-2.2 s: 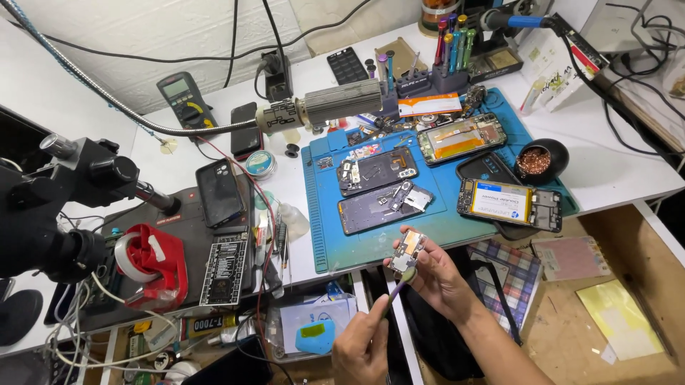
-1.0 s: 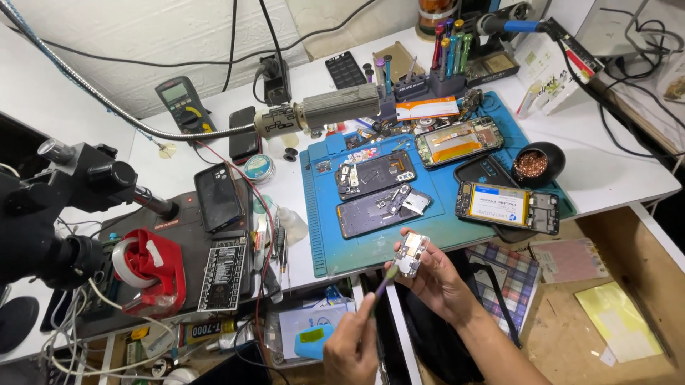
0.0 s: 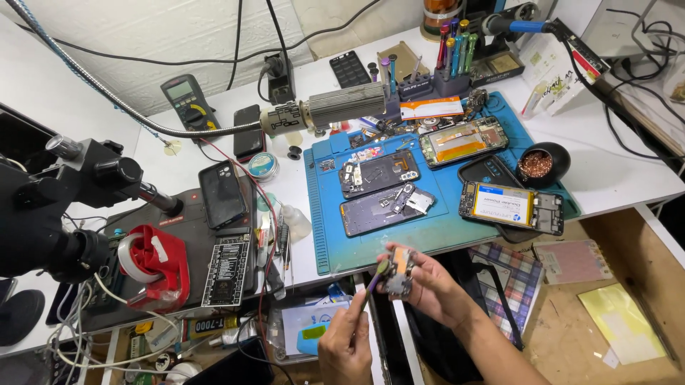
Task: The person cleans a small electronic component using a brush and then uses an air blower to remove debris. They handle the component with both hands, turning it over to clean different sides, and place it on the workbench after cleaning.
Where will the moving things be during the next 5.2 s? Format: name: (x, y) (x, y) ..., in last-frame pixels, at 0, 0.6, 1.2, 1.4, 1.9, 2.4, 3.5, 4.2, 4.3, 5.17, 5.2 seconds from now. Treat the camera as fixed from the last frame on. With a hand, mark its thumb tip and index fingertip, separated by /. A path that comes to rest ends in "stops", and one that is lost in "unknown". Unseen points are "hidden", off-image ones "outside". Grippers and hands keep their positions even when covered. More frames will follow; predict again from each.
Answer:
small phone circuit board: (397, 271) (389, 296) (392, 290) (395, 282) (398, 278) (397, 284) (403, 273) (402, 270) stops
purple and green toothbrush: (370, 288) (369, 286) (375, 290) (380, 291) (386, 293) (381, 291) (382, 293) (382, 296) (383, 295) (387, 302) (380, 298)
left hand: (364, 315)/(361, 290) (365, 312)/(361, 286) (370, 314)/(367, 291) (372, 319)/(370, 294) (377, 320)/(376, 294) (375, 318)/(371, 292) (373, 320)/(373, 296) (373, 322)/(372, 296) stops
right hand: (413, 273)/(385, 247) (402, 291)/(368, 272) (404, 282)/(373, 266) (409, 277)/(378, 259) (410, 273)/(379, 256) (409, 277)/(376, 260) (416, 268)/(383, 251) (417, 265)/(387, 246) stops

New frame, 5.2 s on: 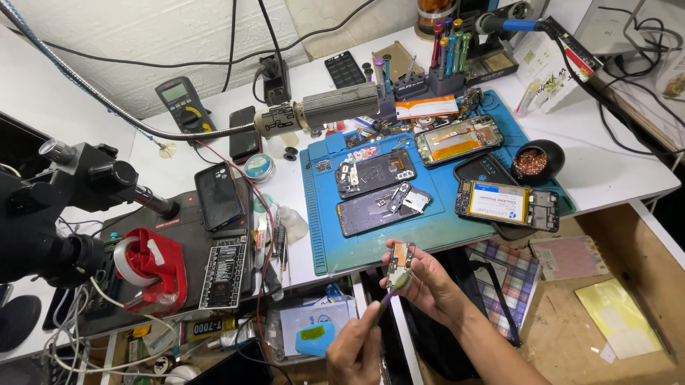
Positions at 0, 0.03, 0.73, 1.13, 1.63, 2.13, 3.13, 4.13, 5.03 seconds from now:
small phone circuit board: (400, 264) (401, 264) (407, 259) (407, 260) (409, 261) (410, 265) (417, 262) (399, 287) (402, 283)
purple and green toothbrush: (385, 301) (379, 297) (405, 319) (386, 298) (391, 301) (378, 299) (360, 299) (357, 296) (380, 302)
left hand: (375, 326)/(373, 300) (372, 325)/(369, 298) (392, 340)/(398, 317) (378, 327)/(377, 300) (383, 328)/(382, 302) (369, 327)/(367, 303) (355, 325)/(350, 304) (352, 323)/(347, 299) (367, 330)/(368, 306)
right hand: (415, 261)/(388, 242) (415, 261)/(388, 242) (423, 254)/(394, 238) (423, 257)/(394, 237) (424, 259)/(394, 239) (423, 261)/(394, 241) (434, 260)/(406, 236) (412, 286)/(377, 262) (419, 274)/(379, 265)

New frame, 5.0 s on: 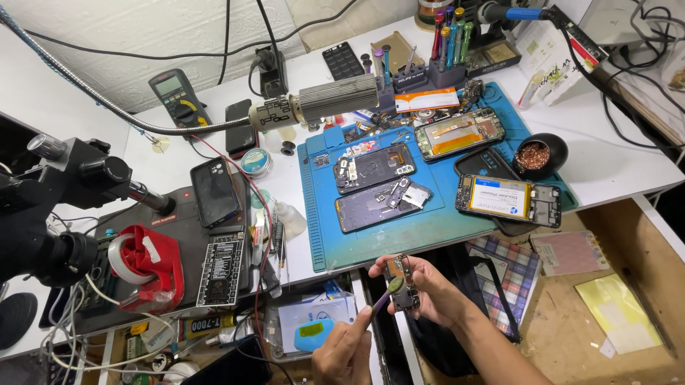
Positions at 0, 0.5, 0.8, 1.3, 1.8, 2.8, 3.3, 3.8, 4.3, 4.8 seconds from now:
small phone circuit board: (401, 282) (404, 289) (404, 284) (408, 284) (411, 285) (403, 255) (397, 255) (386, 267) (380, 282) (375, 266)
purple and green toothbrush: (379, 304) (386, 305) (377, 304) (391, 305) (362, 297) (314, 318) (317, 365) outside stops
left hand: (366, 331)/(367, 307) (373, 331)/(374, 309) (366, 328)/(365, 309) (379, 329)/(381, 306) (357, 320)/(353, 298) (308, 340)/(309, 321) (304, 368)/(295, 346) (373, 340)/(370, 320) (384, 314)/(377, 305) (358, 286)/(363, 290)
right hand: (418, 274)/(378, 264) (419, 279)/(376, 270) (419, 276)/(378, 266) (425, 273)/(380, 269) (431, 273)/(381, 265) (415, 254)/(393, 232) (397, 257)/(393, 230) (385, 272)/(383, 239) (376, 278)/(370, 250) (426, 249)/(377, 238)

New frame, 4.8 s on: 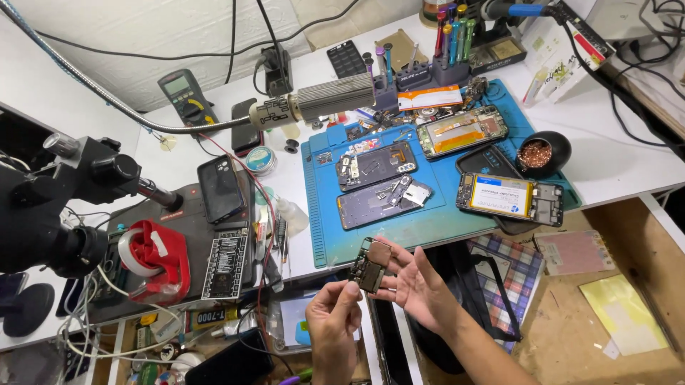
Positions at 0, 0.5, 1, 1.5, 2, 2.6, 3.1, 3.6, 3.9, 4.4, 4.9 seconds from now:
small phone circuit board: (369, 265) (396, 299) (402, 303) (403, 270) (396, 262) (399, 265) (404, 262) (404, 266) (406, 266) (391, 275) (392, 280)
purple and green toothbrush: (296, 379) (296, 379) (296, 379) (296, 379) (315, 373) (285, 340) (369, 297) (385, 300) (367, 299) (377, 300) (374, 302)
left hand: (353, 284)/(357, 288) (370, 310)/(368, 321) (376, 312)/(373, 325) (308, 319)/(305, 284) (305, 381)/(306, 369) (274, 366)/(280, 347) (361, 325)/(364, 302) (386, 330)/(379, 300) (370, 327)/(360, 300) (377, 324)/(372, 297) (377, 325)/(370, 298)
right hand: (419, 248)/(372, 237) (427, 269)/(363, 269) (431, 279)/(368, 269) (430, 266)/(387, 237) (418, 265)/(388, 231) (420, 268)/(392, 235) (430, 265)/(395, 234) (430, 269)/(395, 240) (433, 268)/(396, 239) (415, 278)/(382, 249) (417, 284)/(381, 247)

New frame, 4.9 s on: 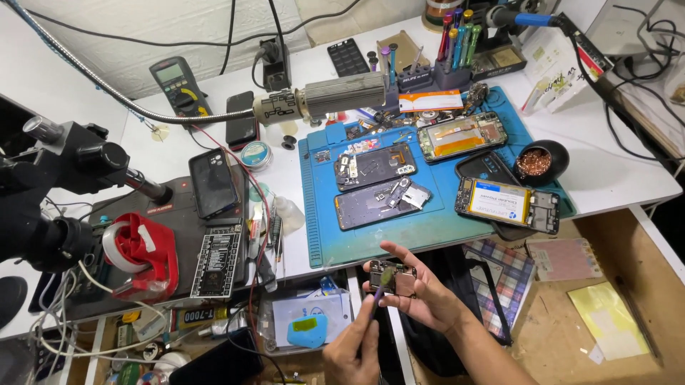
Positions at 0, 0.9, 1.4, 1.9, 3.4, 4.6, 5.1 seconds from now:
small phone circuit board: (393, 279) (397, 274) (396, 271) (392, 274) (394, 277) (410, 262) (408, 268)
purple and green toothbrush: (376, 301) (374, 305) (353, 297) (362, 293) (397, 294) (377, 292) (402, 303)
left hand: (376, 324)/(370, 297) (373, 329)/(368, 303) (353, 321)/(345, 295) (359, 319)/(352, 293) (394, 318)/(391, 289) (378, 314)/(371, 288) (396, 326)/(394, 301)
right hand: (420, 283)/(381, 245) (425, 274)/(385, 243) (425, 268)/(387, 241) (419, 271)/(380, 245) (423, 282)/(382, 248) (440, 265)/(403, 240) (436, 269)/(397, 240)

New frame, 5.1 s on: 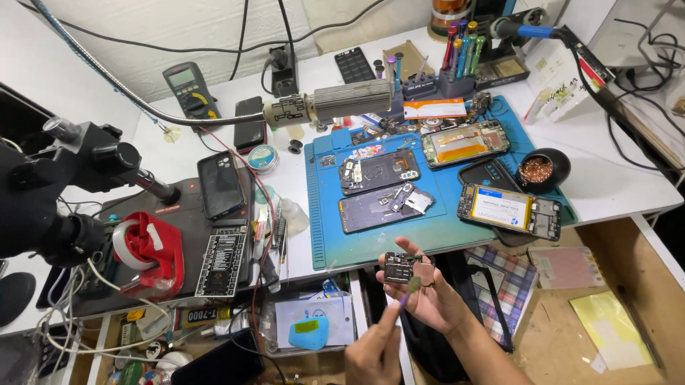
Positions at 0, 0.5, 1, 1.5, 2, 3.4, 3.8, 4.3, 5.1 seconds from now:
small phone circuit board: (409, 271) (409, 272) (404, 272) (406, 270) (402, 276) (412, 258) (390, 280) (386, 287) (388, 287)
purple and green toothbrush: (402, 304) (411, 305) (398, 299) (372, 296) (366, 292) hidden hidden hidden hidden
teal rubber air blower: hidden hidden hidden hidden hidden (332, 381) (330, 279) (338, 271) (338, 284)
left hand: (397, 328)/(395, 303) (404, 330)/(405, 306) (394, 322)/(394, 296) (372, 317)/(365, 291) (364, 314)/(358, 289) (333, 379)/(335, 371) (275, 264)/(323, 266) (295, 251)/(331, 254) (305, 265)/(330, 276)
right hand: (436, 272)/(399, 243) (437, 273)/(398, 244) (431, 270)/(394, 245) (432, 270)/(398, 244) (428, 272)/(388, 245) (433, 256)/(406, 233) (410, 282)/(378, 255) (402, 285)/(374, 271) (405, 283)/(376, 270)

